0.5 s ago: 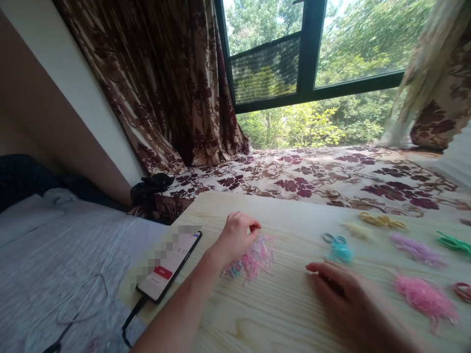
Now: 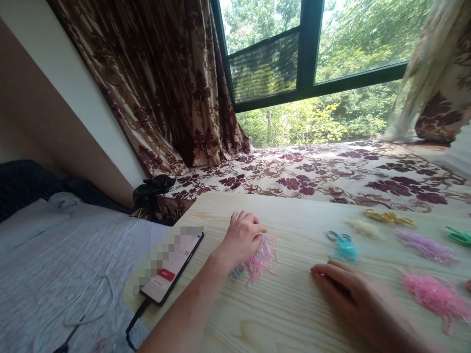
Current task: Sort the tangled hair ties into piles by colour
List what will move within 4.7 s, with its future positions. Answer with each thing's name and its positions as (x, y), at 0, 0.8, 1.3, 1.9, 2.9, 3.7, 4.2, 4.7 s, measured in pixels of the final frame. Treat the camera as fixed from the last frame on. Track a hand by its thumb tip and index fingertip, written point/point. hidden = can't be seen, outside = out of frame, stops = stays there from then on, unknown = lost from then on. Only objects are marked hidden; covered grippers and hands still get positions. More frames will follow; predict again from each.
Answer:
small purple hair tie: hidden hidden hidden (299, 268) (439, 238) hidden hidden hidden
left hand: (259, 233)/(267, 235) (276, 247)/(277, 254) (275, 248)/(277, 256) (294, 265)/(299, 273) (283, 246)/(289, 252) (267, 235)/(270, 239) (272, 249)/(271, 251) (267, 245)/(271, 253)
right hand: (319, 274)/(312, 280) (320, 274)/(312, 282) (319, 274)/(312, 282) (317, 275)/(308, 272) (439, 235)/(434, 239) (336, 260)/(328, 256) (321, 275)/(313, 281) (320, 276)/(314, 282)

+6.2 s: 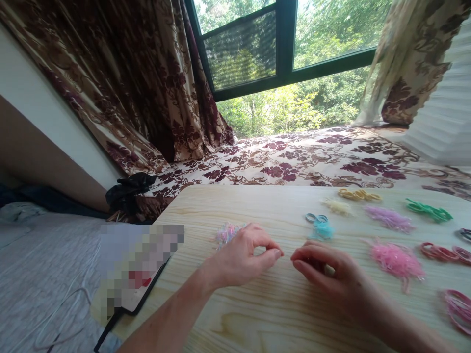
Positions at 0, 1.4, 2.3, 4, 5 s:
small purple hair tie: (284, 255) (310, 246) (406, 230) hidden hidden
left hand: (279, 254)/(285, 262) (271, 242)/(271, 254) (254, 226)/(258, 233) (257, 216)/(255, 221) (258, 224)/(258, 229)
right hand: (294, 257)/(292, 270) (318, 242)/(316, 251) (406, 234)/(400, 240) unknown

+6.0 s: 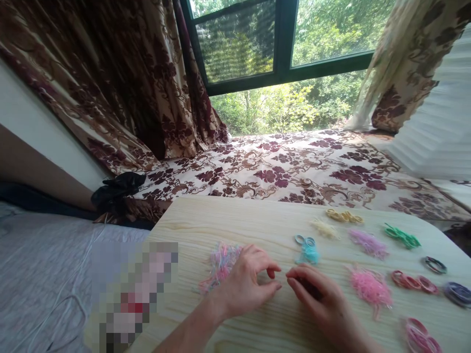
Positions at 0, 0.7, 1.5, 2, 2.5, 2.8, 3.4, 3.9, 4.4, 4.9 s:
small pink hair tie: (286, 278) (306, 265) (373, 275) hidden hidden hidden hidden hidden hidden hidden
small purple hair tie: hidden hidden hidden hidden hidden hidden hidden (265, 264) (281, 278) (288, 278)
left hand: (277, 284)/(283, 277) (274, 270)/(274, 281) (259, 254)/(260, 262) (237, 237)/(240, 242) (243, 247)/(248, 249) (240, 251)/(247, 254) (243, 246)/(246, 252) (262, 263)/(267, 263) (276, 282)/(284, 277) (271, 278)/(281, 274)
right hand: (290, 277)/(286, 282) (309, 267)/(305, 274) (374, 273)/(378, 287) (308, 283)/(320, 306) (288, 288)/(297, 310) (289, 287)/(299, 311) (289, 287)/(298, 309) (291, 278)/(286, 283) (287, 285)/(280, 283) (293, 278)/(289, 284)

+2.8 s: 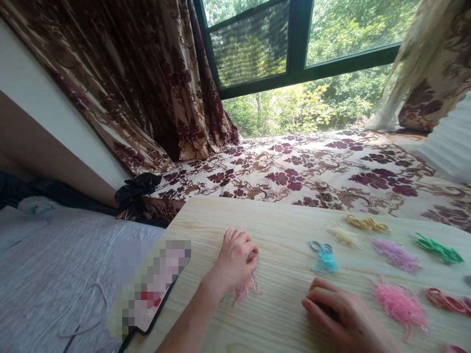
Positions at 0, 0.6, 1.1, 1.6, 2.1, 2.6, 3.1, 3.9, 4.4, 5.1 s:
small purple hair tie: hidden hidden (277, 269) (295, 285) (303, 285) (379, 243) hidden hidden hidden hidden
small pink hair tie: hidden hidden hidden hidden (301, 328) (301, 328) (301, 328) (301, 328) (301, 328) (297, 299)
left hand: (251, 254)/(259, 257) (254, 249)/(257, 255) (274, 268)/(279, 268) (290, 289)/(298, 284) (284, 284)/(295, 281) (282, 280)/(288, 283) (278, 274)/(284, 280) (289, 297)/(286, 296) (291, 304)/(287, 297) (292, 291)/(297, 299)
right hand: (304, 296)/(315, 322) (303, 295)/(314, 321) (306, 286)/(301, 291) (302, 292)/(294, 290) (308, 286)/(304, 292) (386, 257)/(380, 256) (427, 260)/(416, 256) (311, 294)/(301, 302) (310, 292)/(302, 299) (311, 293)/(301, 290)

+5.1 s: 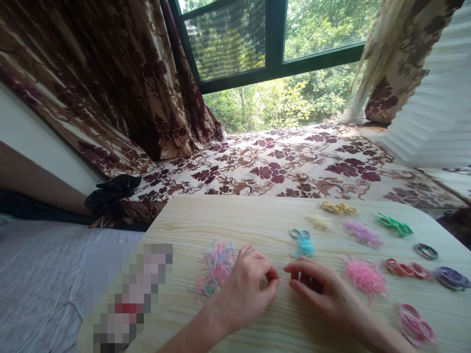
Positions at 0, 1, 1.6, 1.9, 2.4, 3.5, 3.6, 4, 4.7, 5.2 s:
small pink hair tie: (278, 285) (284, 279) (285, 279) (287, 282) (282, 280) (278, 272) (277, 274) (278, 273) (278, 272) (284, 277)
small pale yellow hair tie: hidden hidden hidden (289, 278) (288, 278) (301, 259) (319, 243) (329, 219) hidden hidden
left hand: (274, 278)/(278, 285) (278, 276)/(286, 285) (279, 276)/(286, 287) (284, 284)/(290, 290) (279, 274)/(283, 283) (273, 267)/(277, 278) (274, 267)/(277, 278) (274, 266)/(277, 276) (274, 270)/(279, 273) (280, 275)/(285, 280)
right hand: (291, 278)/(282, 276) (288, 276)/(287, 289) (289, 275)/(288, 282) (289, 276)/(291, 289) (290, 275)/(292, 291) (305, 262)/(303, 266) (324, 247)/(320, 248) (332, 219)/(327, 222) (297, 271)/(290, 264) (294, 282)/(284, 274)

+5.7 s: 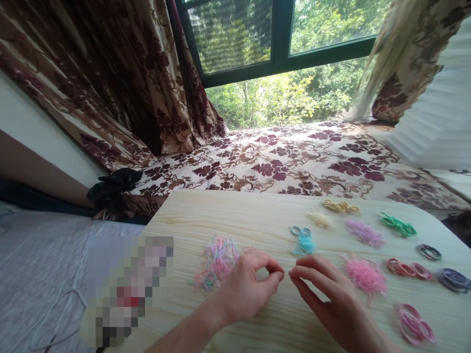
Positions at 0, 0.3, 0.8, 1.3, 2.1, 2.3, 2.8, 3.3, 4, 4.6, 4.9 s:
small pink hair tie: (287, 273) (305, 267) (370, 265) hidden hidden hidden hidden hidden hidden hidden hidden
small purple hair tie: hidden hidden hidden hidden hidden hidden (249, 285) (275, 274) (286, 276) (374, 234) (372, 233)
left hand: (280, 271)/(285, 276) (272, 265)/(277, 272) (269, 258)/(270, 267) (265, 257)/(268, 265) (247, 253)/(248, 258) (253, 270)/(250, 273) (245, 261)/(248, 270) (271, 273)/(274, 273) (273, 272)/(277, 272) (264, 254)/(270, 252) (261, 251)/(266, 249)
right hand: (298, 276)/(289, 277) (312, 267)/(310, 274) (370, 264)/(369, 272) (383, 262)/(373, 265) (293, 278)/(284, 283) (293, 279)/(284, 283) (293, 280)/(285, 284) (290, 280)/(282, 270) (293, 276)/(290, 281) (382, 231)/(376, 232) (380, 232)/(375, 231)

